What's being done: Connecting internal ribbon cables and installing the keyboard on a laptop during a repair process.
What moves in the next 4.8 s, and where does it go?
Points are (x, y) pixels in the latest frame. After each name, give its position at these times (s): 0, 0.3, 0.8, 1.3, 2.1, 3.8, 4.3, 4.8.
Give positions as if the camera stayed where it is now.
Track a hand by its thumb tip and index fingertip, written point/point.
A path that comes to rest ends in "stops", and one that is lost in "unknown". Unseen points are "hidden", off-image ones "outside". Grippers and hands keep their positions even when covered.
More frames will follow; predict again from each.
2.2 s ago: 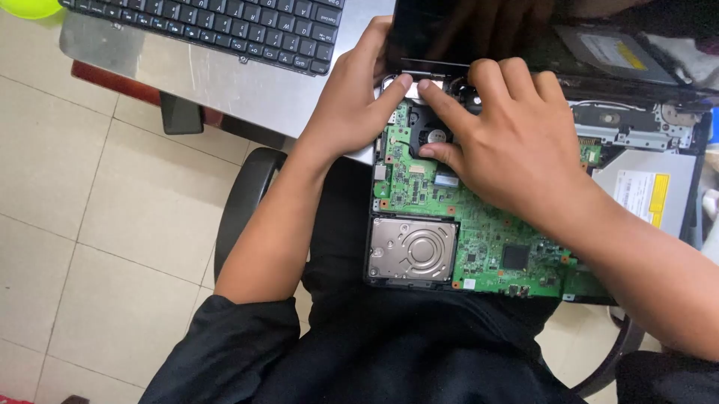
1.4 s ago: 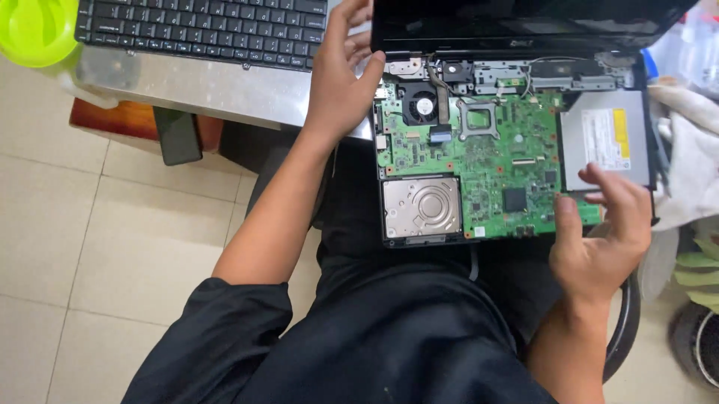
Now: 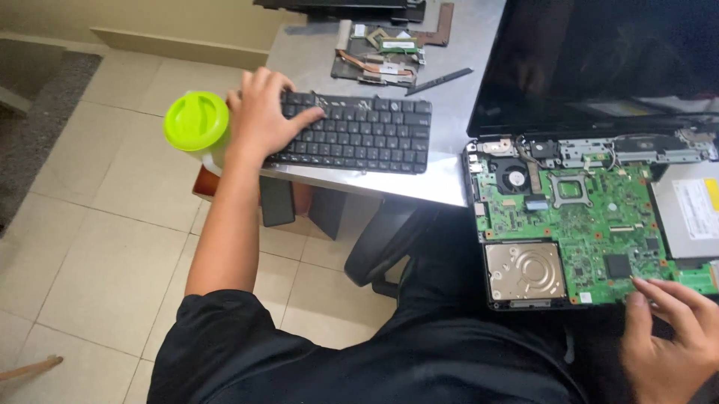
open black Dell laptop: (595, 163) (593, 155) (604, 154) (603, 153) (630, 158) hidden hidden (614, 245)
black palmrest cover with silver plate: (348, 6) (348, 6) outside outside outside hidden (672, 354) (631, 263)
black laptop keyboard: (343, 132) (334, 145) stops
left hand: (324, 110)/(291, 93) (312, 58)/(297, 56) outside outside outside unknown
right hand: (641, 288)/(642, 279) (657, 292)/(674, 276) (669, 311)/(706, 294) (657, 308)/(679, 287) (659, 296)/(684, 284) unknown

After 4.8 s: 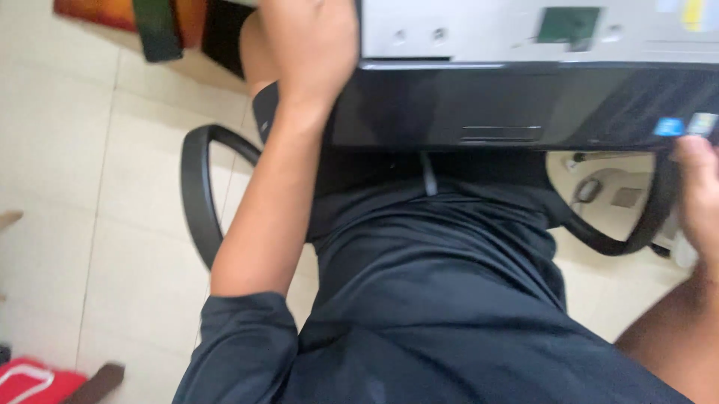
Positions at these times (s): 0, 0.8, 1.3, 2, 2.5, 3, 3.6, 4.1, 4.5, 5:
open black Dell laptop: (528, 50) outside outside outside outside outside outside outside outside outside
black palmrest cover with silver plate: (528, 62) (527, 34) (530, 32) (530, 37) (518, 44) (525, 40) (516, 41) (494, 56) (504, 55) (532, 47)
left hand: outside outside outside outside (351, 106)/(322, 42) (379, 145)/(325, 60) outside outside outside outside
right hand: (691, 145)/(675, 142) (669, 142)/outside (692, 132)/outside outside (677, 167)/outside (681, 161)/outside outside outside outside outside

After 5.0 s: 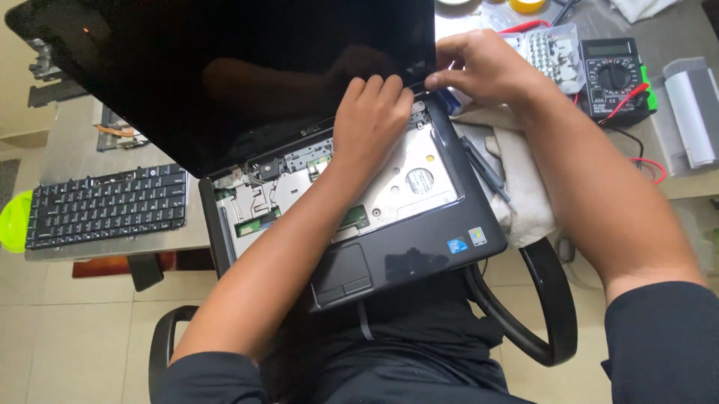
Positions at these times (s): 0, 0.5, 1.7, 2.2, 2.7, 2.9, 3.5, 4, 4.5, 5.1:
open black Dell laptop: (315, 151) (313, 153) (309, 147) (316, 143) (329, 142) (320, 135) (311, 151) (296, 162) stops
right hand: (430, 86)/(428, 72) (427, 88)/(436, 75) (418, 95)/(429, 85) (427, 62)/(431, 69) outside/(442, 20) outside/(435, 0) outside outside outside outside

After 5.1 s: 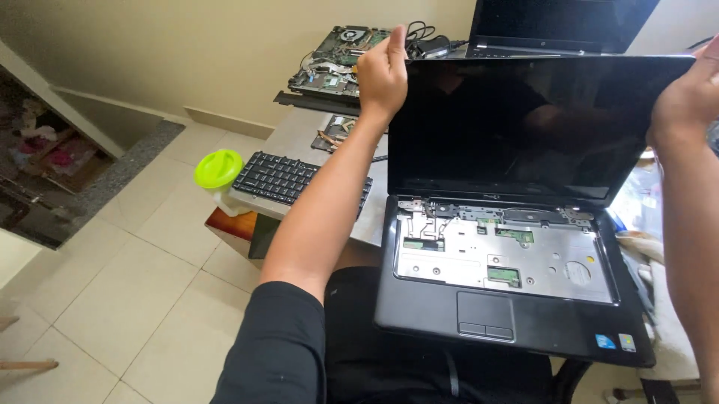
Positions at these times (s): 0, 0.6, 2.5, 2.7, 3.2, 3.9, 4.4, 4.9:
black palmrest cover with silver plate: (503, 278) (503, 278) (503, 278) (503, 278) (503, 278) (497, 277) (492, 289) (492, 288)
left hand: (395, 31)/(402, 68) (385, 103)/(393, 109) (395, 127)/(390, 142) (403, 164)/(398, 153) (404, 184)/(403, 163) (403, 183)/(390, 179) (572, 251)/(585, 212) (596, 264)/(593, 210)
right hand: outside/(694, 50) (675, 122)/(648, 150) (634, 149)/(627, 182) (603, 205)/(608, 193) (592, 205)/(608, 189) (599, 207)/(607, 192) (595, 212)/(608, 198) (590, 208)/(606, 201)

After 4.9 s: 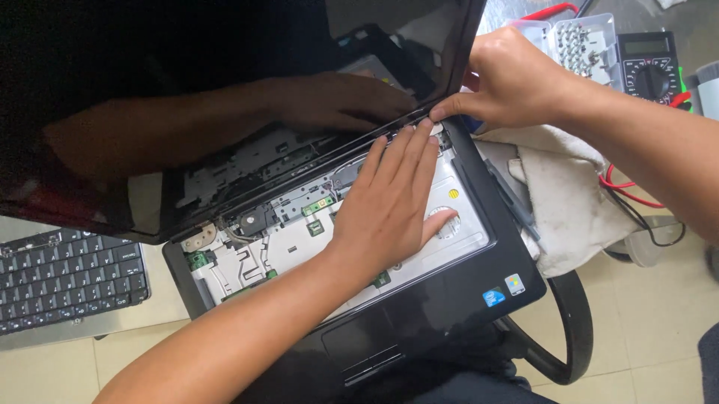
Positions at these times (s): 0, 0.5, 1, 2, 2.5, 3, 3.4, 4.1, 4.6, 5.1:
open black Dell laptop: (309, 180) (304, 182) (303, 191) (247, 249) (281, 211) (248, 222) (236, 237) (234, 232) (219, 235) (219, 235)
black palmrest cover with silver plate: (365, 269) (364, 271) (364, 277) (334, 292) (345, 279) (314, 288) (304, 292) (331, 298) (322, 288) (324, 285)
grey ribbon cable with blue connector: (234, 236) (234, 236) (234, 236) (234, 236) (234, 236) (234, 236) (234, 236) (226, 225) (235, 209) (239, 204)
left hand: (459, 214)/(434, 138) (455, 214)/(435, 138) (456, 214)/(436, 144) (143, 283)/(102, 293) (172, 251)/(139, 208) (158, 249)/(107, 221) (140, 268)/(87, 249) (163, 317)/(125, 287) (137, 359)/(102, 329) (152, 356)/(122, 339)
right hand: (432, 118)/(448, 95) (448, 112)/(464, 90) (443, 116)/(458, 95) unknown

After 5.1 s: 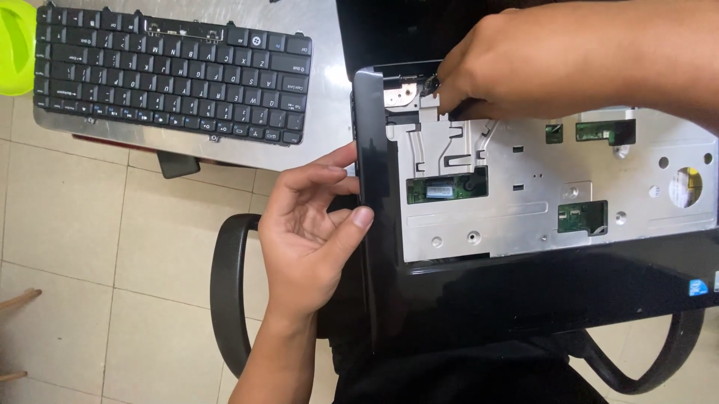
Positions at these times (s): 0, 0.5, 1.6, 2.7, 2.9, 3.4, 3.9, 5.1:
open black Dell laptop: (528, 95) (528, 95) (528, 95) (548, 122) (551, 125) (550, 129) (554, 135) (539, 130)
black palmrest cover with silver plate: (545, 213) (558, 218) (572, 222) (556, 226) (556, 226) (554, 222) (555, 225) (543, 228)
grey ribbon cable with blue connector: (431, 90) (433, 94) hidden (436, 146) (423, 147) (427, 139) (428, 145) (431, 154)
left hand: (367, 213)/(340, 182) (366, 217)/(341, 187) (373, 220)/(346, 195) (366, 206)/(361, 185) (366, 207)/(365, 186) (367, 208)/(363, 194) (367, 211)/(366, 196) (369, 202)/(355, 151)
right hand: (466, 116)/(473, 113) (514, 96)/(454, 110) (455, 101)/(426, 114) (484, 109)/(450, 104) (476, 117)/(441, 116) (492, 117)/(453, 118) (478, 117)/(443, 121) (483, 160)/(435, 134)

